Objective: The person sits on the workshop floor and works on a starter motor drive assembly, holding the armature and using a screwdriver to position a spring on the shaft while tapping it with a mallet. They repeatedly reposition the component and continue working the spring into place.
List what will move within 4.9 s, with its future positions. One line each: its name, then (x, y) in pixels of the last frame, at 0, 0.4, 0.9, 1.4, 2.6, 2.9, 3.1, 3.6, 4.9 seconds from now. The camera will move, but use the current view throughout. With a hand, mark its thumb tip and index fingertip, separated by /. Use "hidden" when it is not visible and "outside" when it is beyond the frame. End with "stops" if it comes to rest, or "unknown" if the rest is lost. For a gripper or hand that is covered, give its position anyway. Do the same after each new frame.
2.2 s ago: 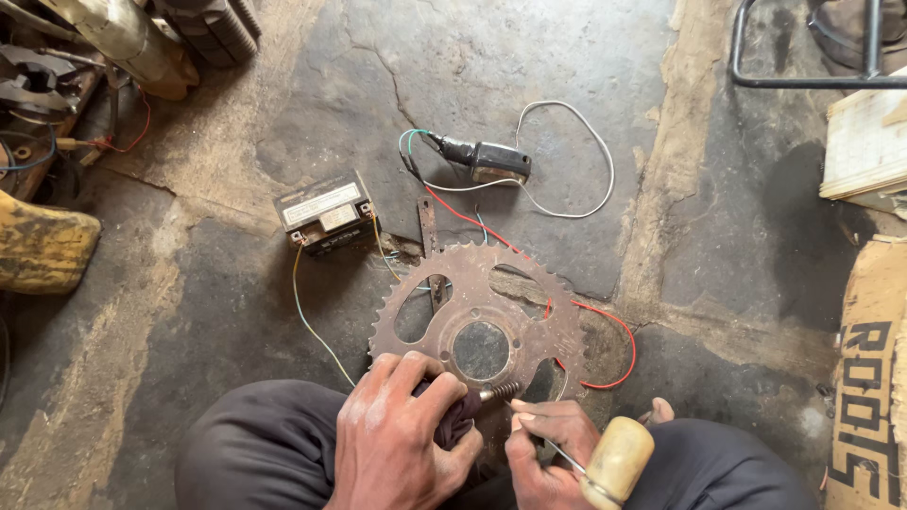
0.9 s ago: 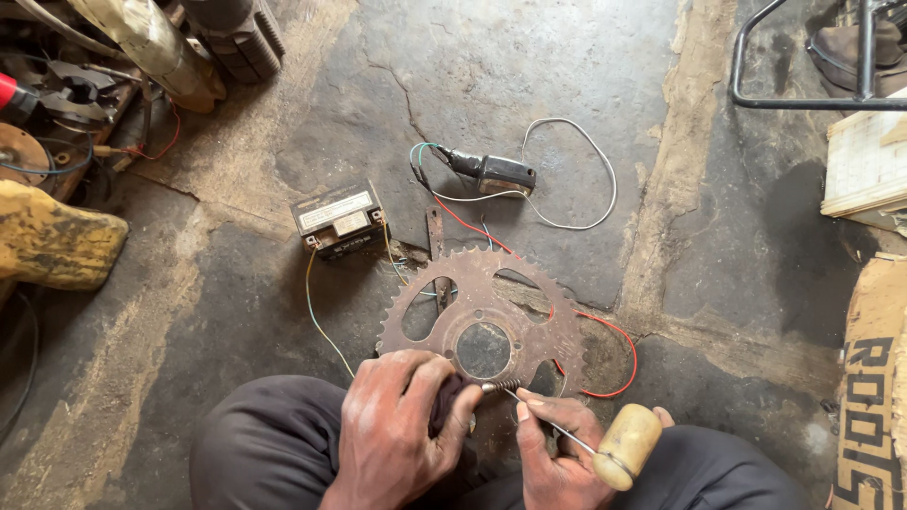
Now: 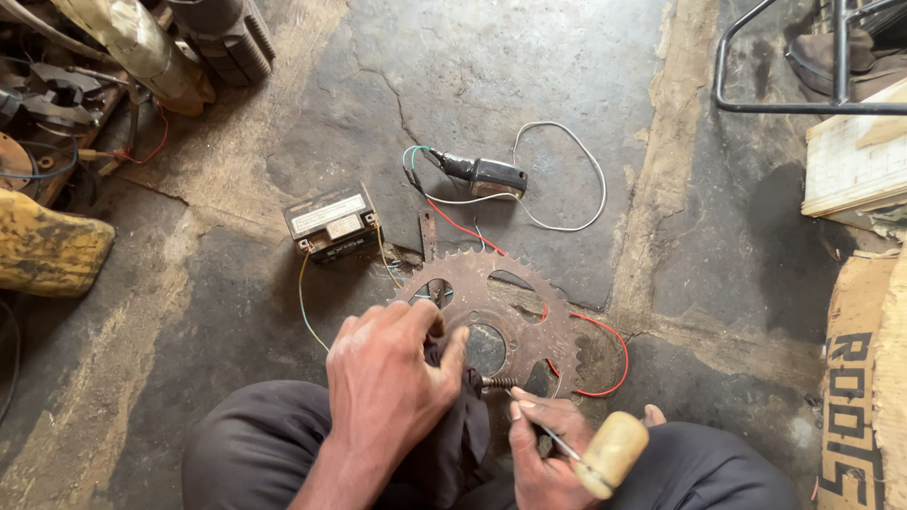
motor armature with threaded shaft: (486, 381) (487, 378) (489, 378) (481, 390) (444, 408) stops
screwdriver with thick cream handle: (595, 459) (602, 457) (587, 448) (593, 449) (592, 435) (594, 437) (593, 435) (615, 441) (624, 458)
dark purple cloth: (462, 422) (469, 426) (460, 427) (447, 420) (397, 385) (382, 359) (376, 350) stops
left hand: (465, 333)/(434, 333) (485, 344)/(449, 360) (476, 436)/(465, 374) (449, 398)/(428, 357) (364, 354)/(353, 337) (342, 325)/(341, 301) (328, 349)/(301, 311) (445, 443)/(417, 376) (430, 467)/(420, 368)
right hand: (513, 415)/(522, 416) (516, 410)/(525, 408) (508, 402)/(514, 396) (515, 416)/(522, 409) (517, 404)/(526, 396) (517, 403)/(524, 394) (514, 403)/(524, 396) (531, 407)/(545, 397) (535, 424)/(548, 420)

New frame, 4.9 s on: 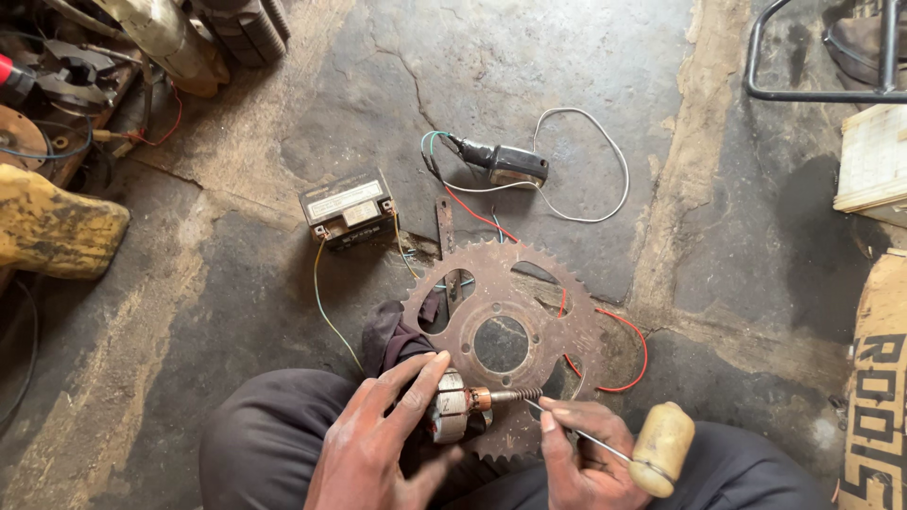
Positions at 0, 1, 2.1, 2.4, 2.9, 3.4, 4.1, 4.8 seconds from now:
motor armature with threaded shaft: (456, 404) (453, 396) (428, 407) stops
screwdriver with thick cream handle: (642, 456) (631, 450) (633, 445) (626, 456) (625, 467) (619, 472) (608, 470) (600, 481)
left hand: (445, 459)/(437, 360) (434, 452)/(435, 342) (436, 438)/(413, 362) (441, 426)/(420, 364) (441, 411)/(418, 376) (444, 403)/(417, 373) (448, 422)/(417, 372) (455, 421)/(420, 369)
right hand: (551, 418)/(564, 415) (542, 407)/(554, 404) (543, 414)/(554, 411) (533, 420)/(546, 415) (527, 426)/(543, 422) (525, 425)/(539, 421) (521, 425)/(533, 423) (518, 415)/(526, 411)

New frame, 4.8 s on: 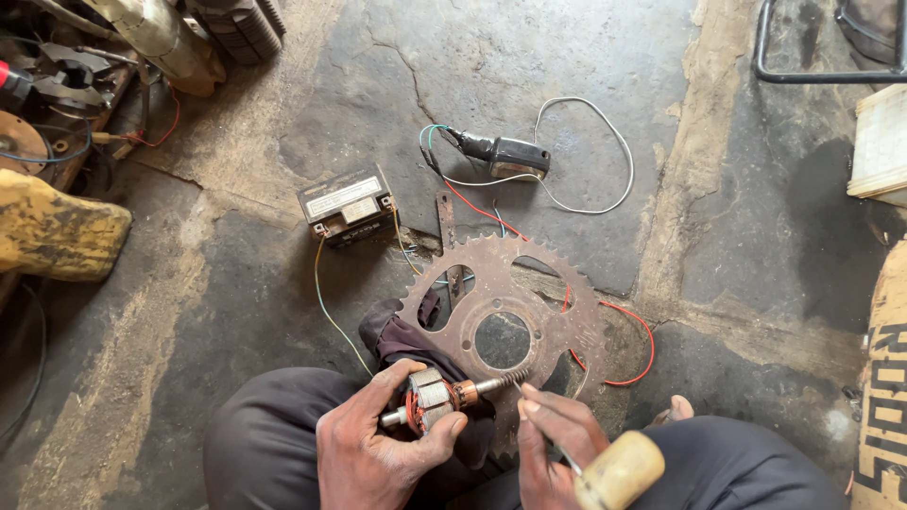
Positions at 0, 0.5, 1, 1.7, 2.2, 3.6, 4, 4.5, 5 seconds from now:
motor armature with threaded shaft: (438, 401) (437, 389) (434, 422) (447, 435) (448, 437) (456, 428) (452, 407) (457, 404) (459, 401)
screwdriver with thick cream handle: (607, 476) (615, 418) (647, 443) (643, 453) (641, 459) (637, 462) (656, 468) (653, 464) (651, 460)
left hand: (459, 418)/(422, 366) (458, 409)/(417, 361) (447, 443)/(420, 383) (444, 474)/(449, 426) (439, 484)/(458, 434) (455, 466)/(464, 459) (445, 439)/(462, 414) (443, 448)/(446, 377) (445, 447)/(445, 367)
right hand: (523, 410)/(530, 406) (533, 379)/(543, 366) (548, 420)/(557, 415) (540, 427)/(549, 421) (550, 427)/(561, 427) (545, 424)/(550, 424) (555, 422)/(565, 417) (553, 421)/(563, 419) (552, 426)/(558, 426)

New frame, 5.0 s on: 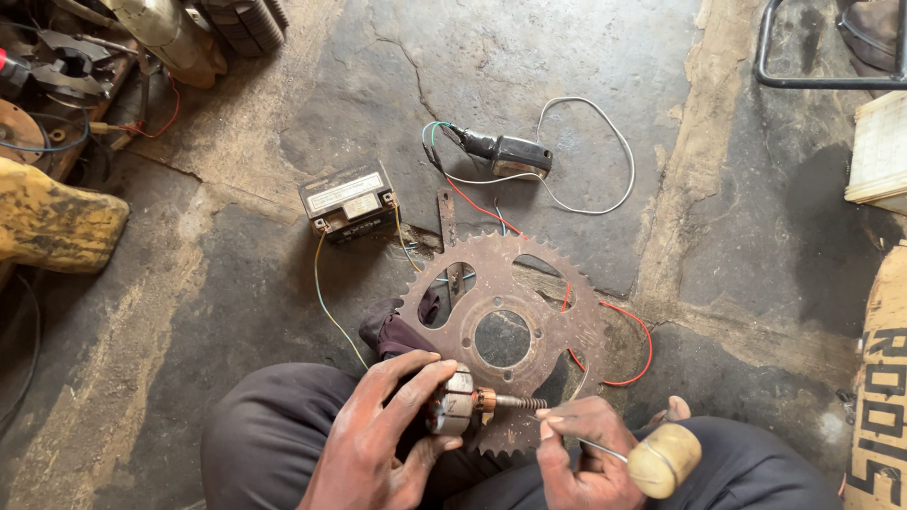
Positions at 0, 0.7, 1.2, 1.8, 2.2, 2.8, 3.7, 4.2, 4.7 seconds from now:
motor armature with threaded shaft: (458, 399) (462, 388) (463, 382) (462, 374) (464, 370) (466, 364) stops
screwdriver with thick cream handle: (648, 460) (630, 467) (650, 447) (652, 447) (645, 446) (644, 440) (654, 438) (647, 438) (648, 443)
left hand: (443, 445)/(445, 364) (462, 433)/(443, 346) (468, 423)/(444, 336) (468, 411)/(441, 330) (473, 406)/(442, 326) (477, 393)/(444, 318) (498, 366)/(469, 310) (498, 370)/(467, 326) (498, 368)/(467, 325)
right hand: (550, 425)/(556, 425) (551, 420)/(555, 418) (557, 407)/(570, 402) (559, 403)/(572, 398) (551, 399)/(562, 397) (553, 396)/(563, 391) (561, 391)/(573, 382) (555, 389)/(568, 380) (555, 395)/(567, 391)

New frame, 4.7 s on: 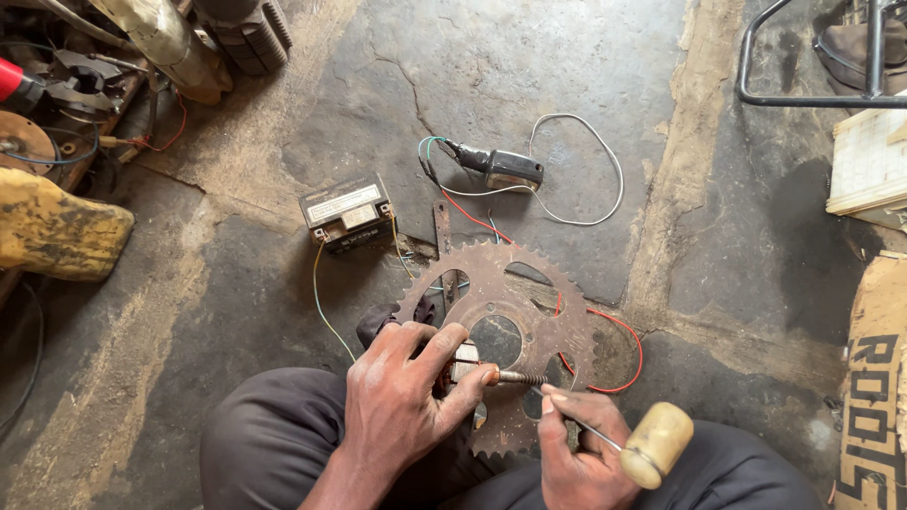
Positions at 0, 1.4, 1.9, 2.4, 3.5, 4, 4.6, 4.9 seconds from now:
motor armature with threaded shaft: (466, 367) (471, 368) (472, 368) (470, 367) (469, 369) (477, 371) (456, 387) (460, 387)
screwdriver with thick cream handle: (639, 449) (634, 445) (645, 446) (636, 449) (643, 453) (671, 440) (617, 440) (618, 452)
left hand: (491, 374)/(461, 332) (495, 371)/(464, 331) (494, 372)/(465, 330) (495, 371)/(462, 329) (490, 376)/(461, 332) (497, 375)/(467, 331) (441, 357)/(435, 352) (446, 359)/(438, 353)
right hand: (549, 402)/(560, 398) (549, 398)/(559, 393) (556, 401)/(568, 395) (549, 408)/(559, 403) (551, 403)/(563, 397) (583, 394)/(594, 387) (529, 405)/(540, 398) (529, 409)/(539, 403)

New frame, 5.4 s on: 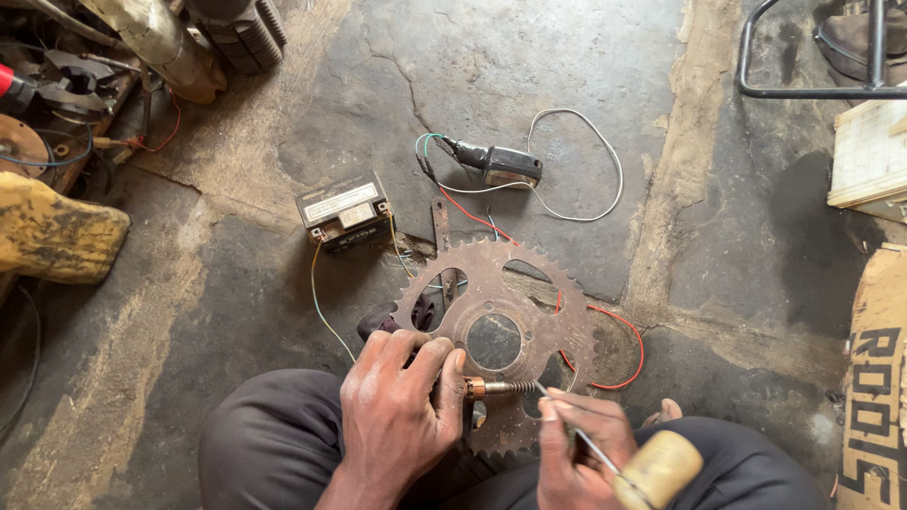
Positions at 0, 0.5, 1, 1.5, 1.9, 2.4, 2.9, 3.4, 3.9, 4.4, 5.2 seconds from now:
motor armature with threaded shaft: (472, 387) (472, 385) (470, 383) (471, 381) (472, 374) (474, 369) (475, 369) (475, 366) (477, 367) (474, 370) (442, 370)
screwdriver with thick cream handle: (642, 476) (633, 462) (619, 458) (620, 458) (621, 457) (622, 462) (620, 450) stops
left hand: (459, 355)/(447, 346) (458, 349)/(448, 345) (459, 342)/(446, 343) (458, 337)/(445, 345) (462, 322)/(440, 340) (465, 305)/(441, 329) (465, 307)/(438, 331) (470, 304)/(438, 329) (473, 304)/(440, 327) (479, 329)/(459, 315) (482, 350)/(437, 351)
right hand: (545, 407)/(558, 408) (537, 416)/(549, 416) (534, 410)/(539, 411) (529, 407)/(538, 409) (533, 407)/(541, 410) (528, 411)/(538, 418) (534, 402)/(541, 405) (528, 412)/(534, 411) (534, 413)/(545, 412) (531, 400)/(541, 404) (528, 412)/(535, 409)

